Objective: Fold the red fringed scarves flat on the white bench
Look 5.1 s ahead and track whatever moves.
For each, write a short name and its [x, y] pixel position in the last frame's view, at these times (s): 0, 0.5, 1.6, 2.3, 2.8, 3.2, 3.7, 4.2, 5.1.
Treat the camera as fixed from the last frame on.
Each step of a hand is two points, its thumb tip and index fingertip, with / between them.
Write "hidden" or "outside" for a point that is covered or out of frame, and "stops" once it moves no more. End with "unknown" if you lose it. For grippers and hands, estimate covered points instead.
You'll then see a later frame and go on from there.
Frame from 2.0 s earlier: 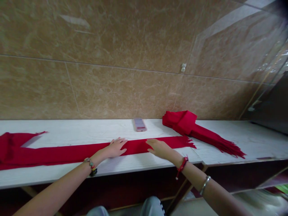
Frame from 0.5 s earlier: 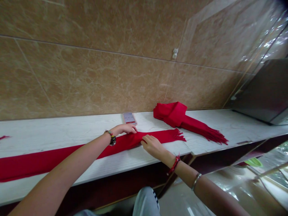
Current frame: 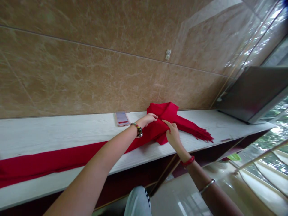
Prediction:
long red fringed scarf: [72, 157] [73, 155] [80, 154] [42, 164] [42, 164] [35, 167] [31, 168] [37, 168] [35, 168]
left hand: [156, 121]/[159, 119] [149, 130]/[150, 129] [158, 150]/[159, 141] [106, 158]/[112, 147] [89, 166]/[99, 158] [85, 162]/[97, 157] [82, 166]/[94, 162] [109, 154]/[113, 144] [109, 146]/[111, 144]
right hand: [168, 131]/[162, 120] [167, 131]/[158, 127] [166, 139]/[160, 130] [138, 144]/[135, 134] [125, 153]/[120, 147] [124, 154]/[120, 154] [126, 156]/[121, 155] [117, 156]/[114, 145] [125, 159]/[122, 157]

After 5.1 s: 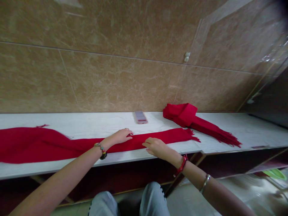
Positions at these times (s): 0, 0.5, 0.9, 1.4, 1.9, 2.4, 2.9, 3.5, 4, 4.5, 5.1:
long red fringed scarf: [83, 146] [85, 144] [84, 145] [86, 145] [100, 132] [123, 143] [118, 139] [121, 141] [122, 145] [110, 143] [98, 143]
left hand: [132, 138]/[134, 136] [135, 137]/[136, 135] [137, 136]/[138, 136] [138, 135]/[136, 136] [162, 112]/[163, 114] [183, 124]/[179, 121] [162, 130]/[163, 130] [154, 139]/[166, 140] [175, 141]/[174, 132] [155, 137]/[154, 128] [94, 138]/[96, 130]
right hand: [147, 149]/[144, 147] [147, 148]/[139, 148] [145, 147]/[146, 148] [146, 142]/[144, 141] [173, 127]/[166, 118] [192, 135]/[184, 128] [192, 134]/[186, 128] [192, 138]/[183, 132] [176, 134]/[172, 129] [167, 133]/[165, 126] [148, 144]/[142, 136]

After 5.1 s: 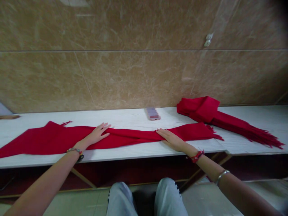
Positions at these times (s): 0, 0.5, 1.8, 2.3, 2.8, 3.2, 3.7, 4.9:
long red fringed scarf: [115, 138] [114, 135] [107, 139] [106, 142] [110, 142] stops
left hand: [109, 133]/[111, 125] [98, 129]/[104, 126] [67, 136]/[77, 128] [79, 143]/[94, 136] [96, 148]/[112, 143] [115, 144]/[122, 136] [130, 143]/[132, 134] [139, 142]/[140, 132]
right hand: [163, 140]/[156, 132] [164, 139]/[155, 135] [154, 138]/[145, 134] [155, 141]/[146, 139] [152, 143]/[143, 143] [139, 147]/[132, 141] [141, 141]/[137, 133] [169, 134]/[166, 128]

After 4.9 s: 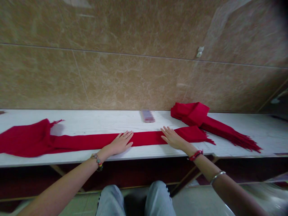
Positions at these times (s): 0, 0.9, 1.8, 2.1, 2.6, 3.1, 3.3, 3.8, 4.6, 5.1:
long red fringed scarf: [101, 141] [101, 141] [93, 142] [94, 139] [95, 138] [124, 124] [135, 134] [146, 134] [137, 136] [131, 135]
left hand: [132, 143]/[133, 134] [130, 145]/[130, 134] [131, 137]/[131, 135] [135, 136]/[133, 136] [138, 132]/[137, 132] [177, 106]/[179, 104] [191, 114]/[191, 111] [177, 138]/[180, 134] [184, 135]/[183, 127] [165, 140]/[164, 127]
right hand: [162, 137]/[159, 131] [145, 143]/[142, 134] [142, 144]/[136, 143] [141, 143]/[141, 145] [145, 139]/[142, 138] [192, 115]/[185, 110] [207, 124]/[197, 118] [207, 134]/[197, 127] [191, 129]/[187, 125] [183, 128]/[181, 123]

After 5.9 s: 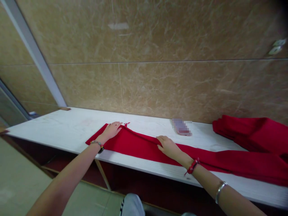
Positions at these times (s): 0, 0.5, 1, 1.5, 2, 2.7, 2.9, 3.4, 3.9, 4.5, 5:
long red fringed scarf: [151, 148] [142, 146] [143, 147] [143, 148] [143, 147] [142, 148] [139, 148] [145, 150] [146, 152] [150, 151] [138, 149]
left hand: [120, 127]/[122, 123] [117, 129]/[119, 127] [117, 128]/[119, 128] [113, 122]/[115, 123] [94, 112]/[97, 111] [114, 135]/[119, 127] [117, 137]/[122, 137] [110, 136]/[117, 135] unknown
right hand: [159, 145]/[156, 138] [146, 138]/[144, 136] [147, 138]/[145, 138] [147, 138]/[146, 138] [148, 138]/[146, 137] [146, 142]/[141, 137] [148, 150]/[141, 145] [191, 155]/[181, 147] [195, 164]/[182, 157] [216, 168]/[195, 158] [189, 162]/[182, 149]

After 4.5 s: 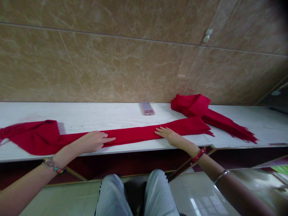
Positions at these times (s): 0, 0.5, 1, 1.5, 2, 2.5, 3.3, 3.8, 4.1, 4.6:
long red fringed scarf: [115, 136] [101, 138] [101, 138] [101, 138] [121, 139] [116, 134] [108, 130] [106, 130] [108, 131] [108, 131]
left hand: [103, 142]/[115, 140] [135, 137]/[138, 129] [136, 138]/[139, 130] [128, 137]/[129, 127] [25, 137]/[33, 127] [19, 131]/[27, 129] [13, 129]/[30, 124] [24, 143]/[43, 129] [57, 141]/[66, 132] [24, 139]/[43, 132]
right hand: [167, 136]/[154, 133] [148, 137]/[144, 128] [175, 127]/[171, 121] [144, 134]/[140, 128] [72, 157]/[68, 143] [82, 142]/[81, 133] [83, 138]/[77, 134] [81, 138]/[75, 135] [83, 139]/[76, 138] [84, 141]/[74, 141]

